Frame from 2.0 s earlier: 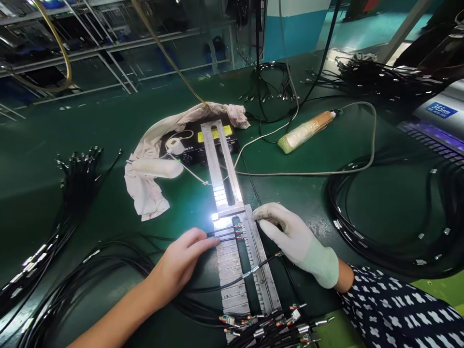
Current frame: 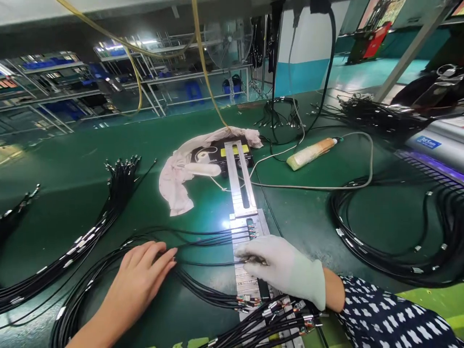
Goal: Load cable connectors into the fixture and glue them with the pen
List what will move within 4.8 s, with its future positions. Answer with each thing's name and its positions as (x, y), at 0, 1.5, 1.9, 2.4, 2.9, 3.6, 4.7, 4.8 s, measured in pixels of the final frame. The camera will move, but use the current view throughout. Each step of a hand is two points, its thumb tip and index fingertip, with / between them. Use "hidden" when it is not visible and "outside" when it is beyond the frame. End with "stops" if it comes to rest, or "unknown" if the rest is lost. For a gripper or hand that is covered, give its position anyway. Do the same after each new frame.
bundle of black cables: (261, 325) (261, 325) (261, 325) (261, 325) (261, 325) (257, 329) (290, 326) (290, 326)
black cable with connector: (232, 263) (241, 243) stops
black cable with connector: hidden hidden (229, 297) (242, 259) (242, 247) stops
black cable with connector: hidden hidden hidden hidden hidden (229, 297) (244, 260) (243, 253)
left hand: (173, 263)/(179, 250) (219, 277)/(232, 266) (213, 293)/(215, 300) (229, 263)/(234, 261) (225, 251)/(239, 247) (218, 298)/(225, 294) (227, 268)/(238, 265) (222, 265)/(234, 257)
right hand: (248, 267)/(236, 259) (278, 228)/(271, 229) (279, 230)/(272, 232) (279, 230)/(273, 232) (279, 230)/(272, 231) (281, 303)/(273, 303) (284, 232)/(278, 236) (283, 232)/(278, 236)

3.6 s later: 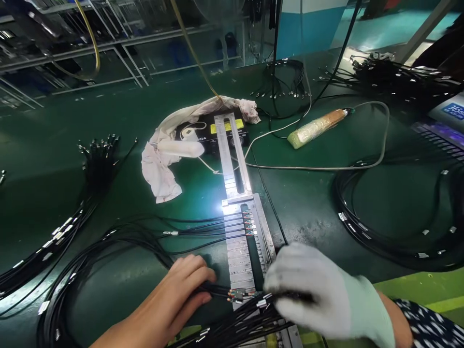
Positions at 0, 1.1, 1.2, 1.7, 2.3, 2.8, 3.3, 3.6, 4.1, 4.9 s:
bundle of black cables: (250, 321) (285, 326) stops
black cable with connector: (221, 289) (237, 251) (236, 244) stops
left hand: (208, 291)/(216, 286) (218, 259)/(230, 256) (213, 256)/(226, 248) (208, 247)/(231, 241) (210, 251)/(230, 242) (210, 252)/(230, 240) (209, 259)/(228, 243) (210, 265)/(233, 245) (209, 285)/(215, 261) (215, 266)/(233, 246)
right hand: (276, 300)/(268, 300) (281, 221)/(275, 225) (281, 221)/(275, 225) (280, 222)/(274, 225) (280, 222)/(273, 226) (279, 223)/(273, 226) (280, 223)/(274, 227) (277, 224)/(272, 227) (282, 235)/(275, 240) (280, 233)/(274, 236)

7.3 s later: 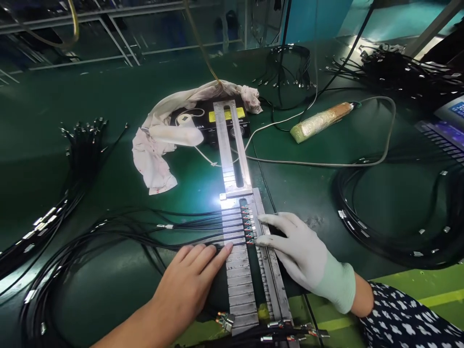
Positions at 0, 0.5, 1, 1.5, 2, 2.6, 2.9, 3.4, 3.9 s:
black cable with connector: hidden (206, 308) (227, 268) (237, 253) stops
black cable with connector: hidden hidden (220, 312) (220, 312) (220, 312) (218, 317) (235, 262) (241, 257) (242, 256)
left hand: (207, 267)/(228, 248) (184, 308)/(202, 307) (200, 278)/(215, 271) (215, 267)/(233, 252) (218, 267)/(235, 253) (202, 310)/(215, 307) (215, 272)/(236, 263) (224, 269)/(242, 258) (220, 275)/(242, 262)
right hand: (279, 247)/(258, 242) (278, 245)/(265, 242) (279, 243)/(266, 242) (279, 240)/(266, 240) (279, 239)/(267, 240) (279, 247)/(267, 246) (280, 244)/(268, 243) (279, 237)/(267, 238) (279, 237)/(268, 237)

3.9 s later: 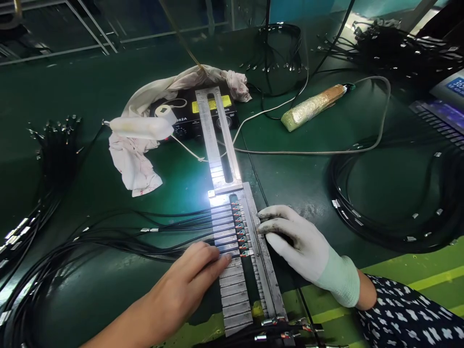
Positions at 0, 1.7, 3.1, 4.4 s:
bundle of black cables: (250, 337) (178, 317) (183, 306) (183, 306)
black cable with connector: hidden hidden (215, 233) (227, 228)
left hand: (210, 277)/(233, 262) (172, 340)/(177, 317) (204, 254)/(196, 242) (212, 237)/(219, 232)
right hand: (271, 233)/(259, 234) (261, 204)/(254, 194) (260, 204)/(253, 199) (265, 208)/(255, 205)

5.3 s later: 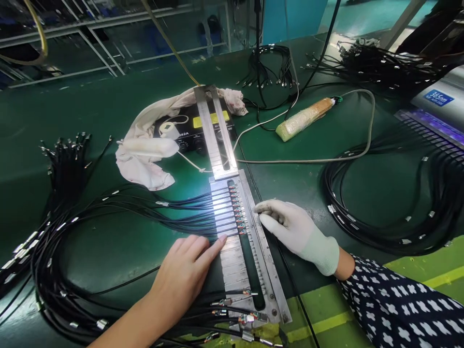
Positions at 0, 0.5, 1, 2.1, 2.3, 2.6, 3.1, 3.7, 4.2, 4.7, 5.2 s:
black cable with connector: (231, 292) (228, 257) (230, 244) stops
black cable with connector: hidden hidden hidden (216, 310) (215, 305) (225, 267) (230, 251) (231, 249) (233, 247) (230, 251) (230, 251)
black cable with connector: hidden hidden hidden hidden hidden hidden hidden hidden hidden (216, 305) (206, 310)
left hand: (208, 256)/(226, 240) (210, 266)/(218, 267) (209, 257)/(223, 247) (206, 316)/(212, 320) (201, 309)/(209, 311) (202, 285)/(208, 281) (215, 261)/(220, 257) (209, 266)/(227, 249) (228, 255)/(245, 243) (211, 305)/(214, 312) (168, 329)/(172, 325)
right hand: (264, 217)/(256, 215) (266, 220)/(257, 216) (265, 221)/(257, 218) (269, 236)/(260, 235) (268, 233)/(259, 233) (269, 232)/(258, 230) (268, 230)/(258, 227) (265, 230)/(257, 227) (268, 232)/(259, 230) (268, 236)/(260, 237) (268, 237)/(260, 235)

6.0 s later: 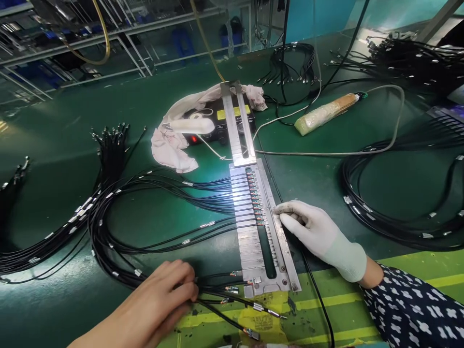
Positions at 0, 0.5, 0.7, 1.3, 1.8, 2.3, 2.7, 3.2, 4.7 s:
black cable with connector: (221, 275) (239, 253) (243, 252) (247, 230) stops
black cable with connector: (248, 303) (248, 303) (248, 303) (248, 303) (248, 303) (248, 303) (256, 306) (267, 278) (249, 237)
left hand: (190, 298)/(192, 310) (211, 261)/(218, 252) (228, 257)/(236, 250) (226, 237)/(241, 231) (220, 242)/(240, 230) (214, 308)/(225, 302) (275, 329)/(284, 321) (262, 283)/(274, 281) (221, 247)/(245, 237)
right hand: (282, 215)/(273, 214) (283, 215)/(274, 214) (283, 215)/(274, 214) (283, 214)/(275, 214) (282, 213)/(274, 213) (287, 228)/(280, 229) (288, 226)/(280, 228) (276, 292)/(277, 282) (289, 223)/(282, 223)

